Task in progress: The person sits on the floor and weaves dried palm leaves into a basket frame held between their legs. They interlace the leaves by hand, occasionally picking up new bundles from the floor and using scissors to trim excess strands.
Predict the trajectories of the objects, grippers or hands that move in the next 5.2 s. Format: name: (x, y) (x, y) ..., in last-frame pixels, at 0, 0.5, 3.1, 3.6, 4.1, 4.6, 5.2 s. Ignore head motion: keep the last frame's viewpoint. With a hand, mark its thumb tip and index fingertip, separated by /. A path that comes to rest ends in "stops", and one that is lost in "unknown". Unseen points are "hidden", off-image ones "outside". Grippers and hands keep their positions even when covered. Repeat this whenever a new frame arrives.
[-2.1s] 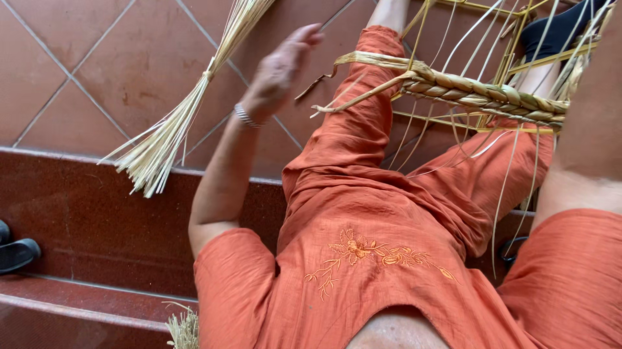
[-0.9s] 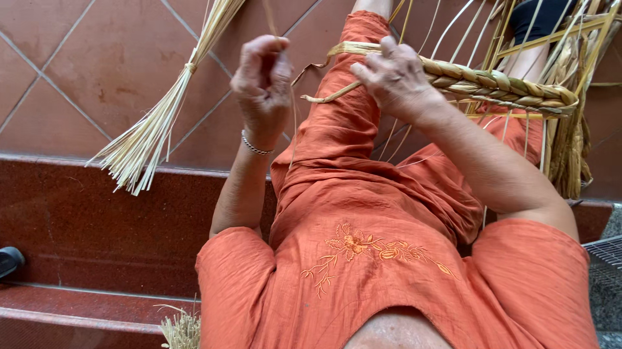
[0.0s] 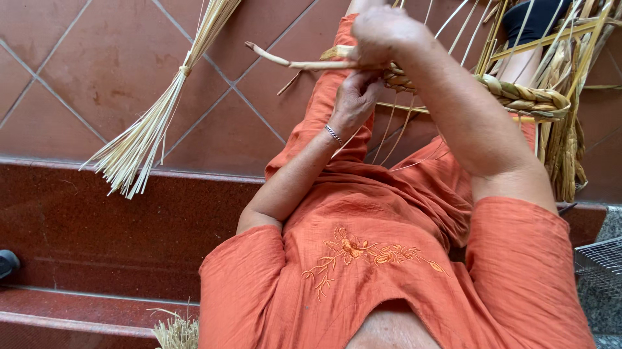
basket frame with braided rim: (481, 78) (484, 76) (498, 81) (479, 74) (502, 74) (500, 77) (485, 78)
thin pale reed strip: (355, 131) (354, 119) (361, 119) (366, 117) (370, 114) (367, 114) (364, 112)
left hand: (380, 80)/(383, 73) (373, 56)/(378, 47) (392, 55)/(401, 36) (397, 68)/(401, 51) (400, 64)/(401, 58) (394, 58)/(403, 47) (405, 56)/(410, 47)
right hand: (355, 54)/(363, 50) (396, 30)/(402, 29) outside (523, 75)/(516, 70) outside outside outside

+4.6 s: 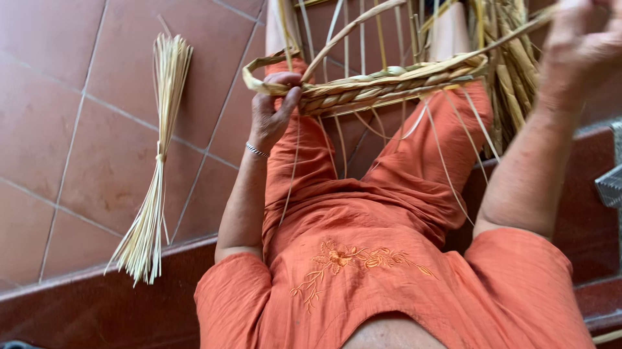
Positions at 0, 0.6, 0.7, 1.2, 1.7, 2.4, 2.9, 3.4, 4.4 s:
basket frame with braided rim: (384, 73) (381, 75) (383, 75) (381, 74) (376, 74) (385, 73) (384, 71) (398, 67) (401, 70)
left hand: (297, 90)/(299, 78) (309, 82)/(309, 72) (310, 80)/(308, 75) (305, 102)/(301, 70) (294, 98)/(286, 88) (298, 81)/(289, 68) (307, 74)/(301, 67) (302, 74)/(308, 72) (310, 81)/(305, 76)
right hand: outside/(566, 7) (556, 6)/(565, 2) (548, 14)/(558, 8) (468, 26)/(468, 12) (303, 77)/(308, 77) (319, 60)/(319, 52) (312, 75)/(308, 71) (324, 65)/(323, 53) (315, 75)/(342, 60)

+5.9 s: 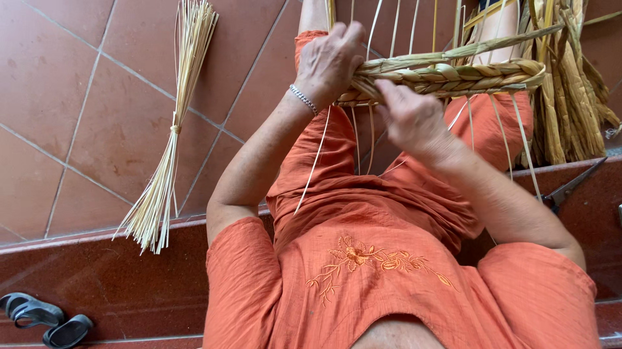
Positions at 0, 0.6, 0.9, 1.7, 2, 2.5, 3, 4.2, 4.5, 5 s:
basket frame with braided rim: (437, 70) (434, 86) (432, 73) (422, 63) (425, 69) (434, 68) (431, 66) (423, 61) stops
left hand: (358, 54)/(352, 37) (370, 86)/(365, 74) (378, 59)/(368, 58) (364, 37)/(368, 33) (364, 21)/(371, 15) (374, 56)/(380, 37) (375, 53)/(377, 47) (384, 55)/(382, 43) (390, 48)/(384, 2) (407, 45)/(408, 46)
right hand: (381, 102)/(379, 82) (391, 22)/(395, 21) (412, 56)/(412, 56) (408, 81)/(419, 75) (464, 84)/(453, 82) (491, 81)/(506, 69) (440, 87)/(446, 80) (408, 65)/(428, 57) (436, 53)/(442, 61) (429, 83)/(436, 73)

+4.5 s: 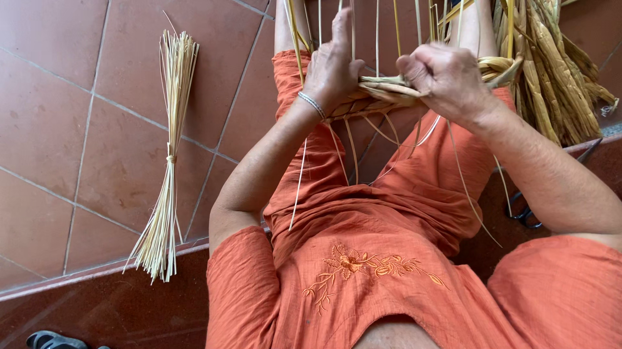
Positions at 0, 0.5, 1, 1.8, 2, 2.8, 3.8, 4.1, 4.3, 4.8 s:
basket frame with braided rim: (394, 73) (394, 72) (395, 75) (396, 69) (398, 69) (409, 68) (413, 82) stops
thick dried palm leaf: hidden hidden hidden hidden hidden hidden (495, 34) (434, 51) (424, 62) (414, 81)
left hand: (358, 62)/(345, 20) (372, 59)/(374, 59) (383, 96)/(372, 79) (378, 73)/(367, 69) (371, 47)/(362, 51) (373, 72)/(371, 64) (364, 73)/(353, 22) (337, 21)/outside (314, 42)/(336, 6) (318, 63)/(335, 36)
right hand: (397, 67)/(408, 71) (398, 93)/(403, 83) (400, 62)/(399, 58) (395, 78)/(416, 73) (418, 90)/(426, 86) (559, 77)/(564, 69) (493, 32)/(506, 30) (435, 56)/(424, 44) (419, 75)/(409, 62) (426, 89)/(411, 80)

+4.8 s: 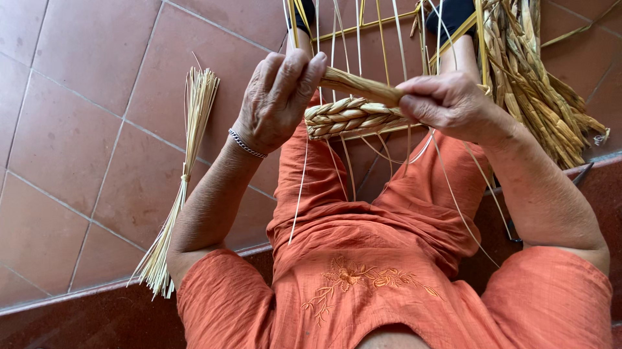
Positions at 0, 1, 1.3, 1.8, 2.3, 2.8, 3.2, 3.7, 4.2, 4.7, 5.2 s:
thick dried palm leaf: (394, 95) (399, 105) (400, 107) (397, 107) (394, 118) (393, 119) (421, 85) (409, 102) (407, 97) (392, 102) (391, 115)
left hand: (312, 79)/(323, 55) (336, 111)/(338, 91) (346, 130)/(349, 136) (347, 116)/(348, 94) (382, 150)/(379, 104) (389, 126)/(387, 100) (332, 92)/(338, 86) (358, 104)/(360, 65) (357, 110)/(355, 111) (357, 112)/(350, 96) (387, 140)/(382, 102)
right hand: (406, 103)/(393, 96) (411, 106)/(405, 105) (405, 99)/(404, 97) (407, 107)/(403, 104) (396, 109)/(397, 105) (396, 105)/(394, 101) (418, 110)/(417, 72) (421, 115)/(413, 83) (420, 87)/(420, 84) (400, 108)/(403, 96) (393, 106)/(397, 98)

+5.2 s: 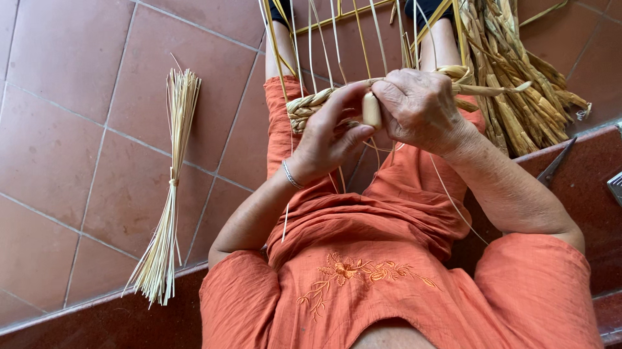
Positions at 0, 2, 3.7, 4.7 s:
basket frame with braided rim: (362, 70) (362, 70) (362, 70) (398, 55)
thick dried palm leaf: (371, 105) (407, 59) (424, 63) (490, 94)
left hand: (368, 130)/(360, 91) (330, 130)/(327, 98) (409, 89)/(413, 106) (393, 123)/(402, 99)

